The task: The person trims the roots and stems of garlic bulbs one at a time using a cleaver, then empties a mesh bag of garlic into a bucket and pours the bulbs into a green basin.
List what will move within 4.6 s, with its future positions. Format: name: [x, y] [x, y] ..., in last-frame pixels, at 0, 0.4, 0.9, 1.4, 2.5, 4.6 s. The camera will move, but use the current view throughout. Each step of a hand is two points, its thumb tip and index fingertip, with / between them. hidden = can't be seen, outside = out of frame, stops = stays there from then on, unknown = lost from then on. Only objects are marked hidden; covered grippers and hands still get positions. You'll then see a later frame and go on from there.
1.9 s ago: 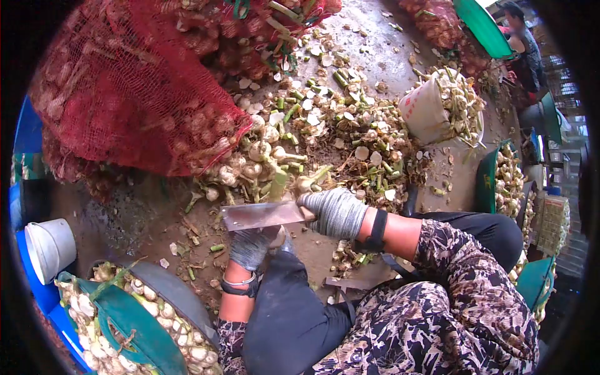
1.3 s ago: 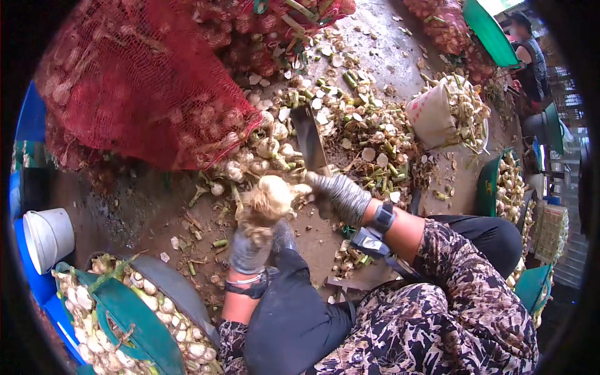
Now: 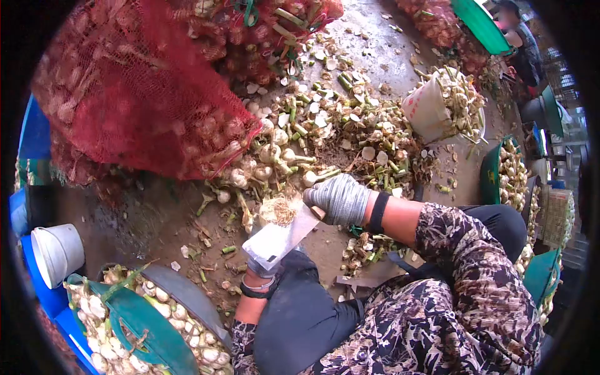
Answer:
cleaver: [281, 238] [267, 238] [266, 249] [339, 141] [318, 181] [304, 179]
garlic bulb: [277, 213] [265, 212] [268, 215] [92, 348] hidden hidden
garlic bulb: [309, 178] [309, 178] [309, 178] [309, 178] [302, 205] hidden
left hand: [283, 242]/[281, 225] [289, 237]/[275, 212] [283, 245]/[274, 226] [102, 348]/[87, 325] [301, 210]/[304, 199] [200, 221]/[204, 207]
right hand: [319, 201]/[319, 195] [320, 222]/[319, 214] [316, 224]/[312, 218] [359, 165]/[362, 162] [341, 197]/[340, 189] [336, 195]/[337, 187]

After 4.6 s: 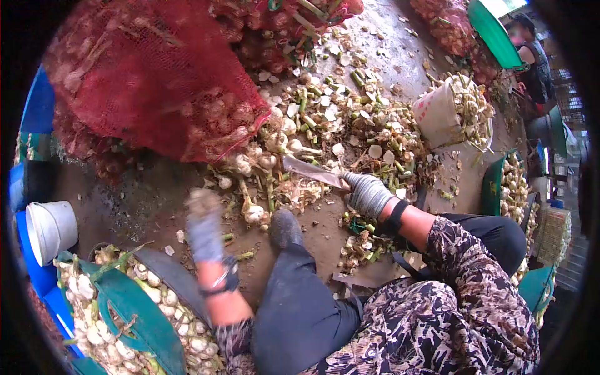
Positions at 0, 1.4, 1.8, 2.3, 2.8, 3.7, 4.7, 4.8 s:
cleaver: [311, 171] [311, 149] [281, 212] [287, 236] [329, 158] [267, 215] [291, 164] [281, 208]
garlic bulb: [253, 214] [275, 190] [278, 192] [287, 206] [114, 280] hidden hidden hidden
garlic bulb: hidden hidden hidden hidden hidden [248, 204] [277, 197] [280, 190]
left hand: [201, 204]/[206, 190] [285, 214]/[278, 195] [287, 220]/[280, 199] [294, 230]/[290, 208] [161, 318]/[133, 257] [248, 197]/[256, 193] [295, 210]/[283, 189] [287, 213]/[286, 197]
right hand: [342, 189]/[344, 181] [305, 183]/[312, 201] [326, 210]/[325, 199] [338, 211]/[331, 203] [360, 169]/[360, 166] [314, 210]/[309, 201] [306, 194]/[313, 185] [331, 207]/[326, 196]

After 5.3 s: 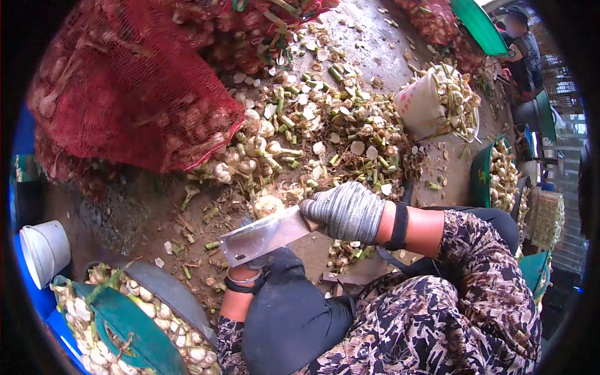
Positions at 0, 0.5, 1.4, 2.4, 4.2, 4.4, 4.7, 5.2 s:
cleaver: [266, 236] [316, 160] [292, 163] [252, 236] [297, 169] [303, 164] [301, 165] [289, 162]
garlic bulb: [268, 207] [209, 240] hidden hidden hidden hidden hidden hidden
garlic bulb: hidden hidden [235, 191] [254, 201] [237, 235] [112, 374] hidden hidden
left hand: [272, 227]/[272, 211] [227, 249]/[213, 226] [248, 196]/[234, 186] [252, 218]/[251, 202] [228, 222]/[231, 210] [95, 353]/[86, 351] [247, 167]/[234, 159] [239, 182]/[233, 171]
right hand: [320, 217]/[316, 212] [346, 170]/[347, 165] [317, 186]/[320, 175] [306, 223]/[302, 213] [336, 184]/[335, 177] [333, 186]/[332, 178] [333, 187]/[330, 180] [323, 187]/[322, 176]

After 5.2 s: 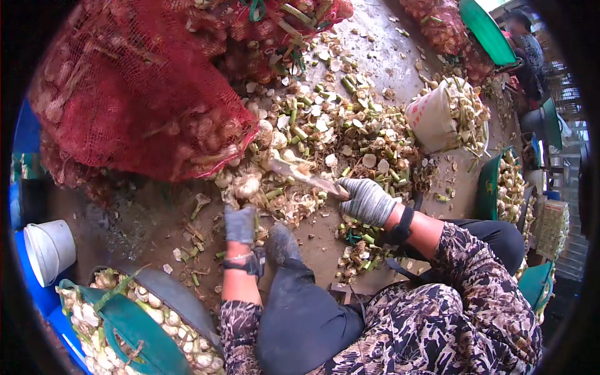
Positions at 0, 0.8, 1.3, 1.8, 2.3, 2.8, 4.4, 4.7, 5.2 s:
cleaver: [304, 176] [272, 234] [262, 249] [280, 167] [259, 228] [277, 179] [330, 153] [330, 137] [324, 161]
garlic bulb: [246, 186] [259, 215] [263, 221] [275, 222] [275, 210] [287, 217] [145, 284] hidden hidden
left hand: [252, 194]/[246, 182] [270, 232]/[261, 213] [278, 245]/[270, 225] [294, 227]/[265, 201] [273, 220]/[275, 213] [304, 231]/[296, 212] [176, 296]/[144, 247] [140, 282]/[121, 256] [289, 156]/[287, 142]
right hand: [337, 202]/[336, 191] [322, 226]/[321, 219] [314, 234]/[307, 224] [299, 205]/[307, 205] [300, 238]/[297, 212] [303, 217]/[309, 193] [357, 164]/[356, 164] [351, 162]/[354, 159] [348, 182]/[353, 176]

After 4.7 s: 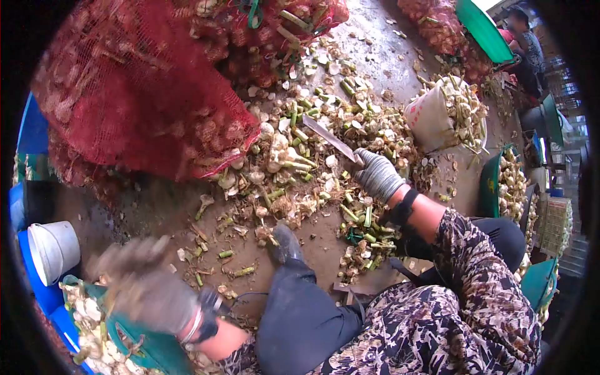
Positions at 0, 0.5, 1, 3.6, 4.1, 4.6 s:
cleaver: [329, 138] [323, 162] [287, 191] [292, 187] [318, 168] [309, 183]
garlic bulb: hidden hidden [282, 211] [276, 229] outside hidden
left hand: [144, 272]/[127, 247] [290, 157]/[287, 144] [271, 192]/[274, 184] [288, 248]/[287, 226] outside/[98, 362] [236, 180]/[226, 169]
right hand: [350, 162]/[352, 159] [347, 181]/[352, 175] [331, 198]/[326, 186] [331, 194]/[329, 187] [342, 189]/[343, 183] [339, 199]/[336, 187]

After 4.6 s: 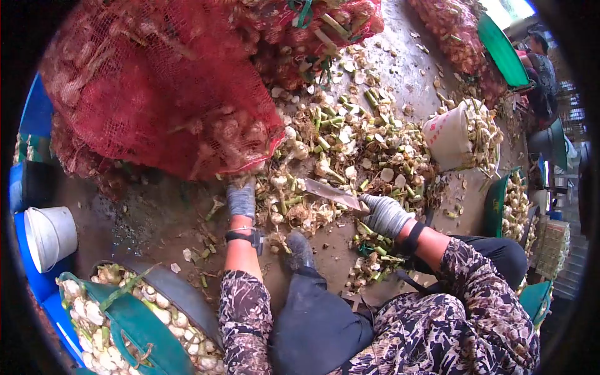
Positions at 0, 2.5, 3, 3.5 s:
cleaver: [332, 194] [362, 158] [360, 176] [352, 182]
garlic bulb: [241, 178] [91, 345] hidden hidden
left hand: [252, 182]/[242, 170] [135, 374]/[102, 336] [326, 174]/[326, 158] [329, 215]/[328, 203]
right hand: [361, 212]/[358, 199] [387, 181]/[387, 174] [384, 198]/[384, 190] [369, 204]/[369, 196]

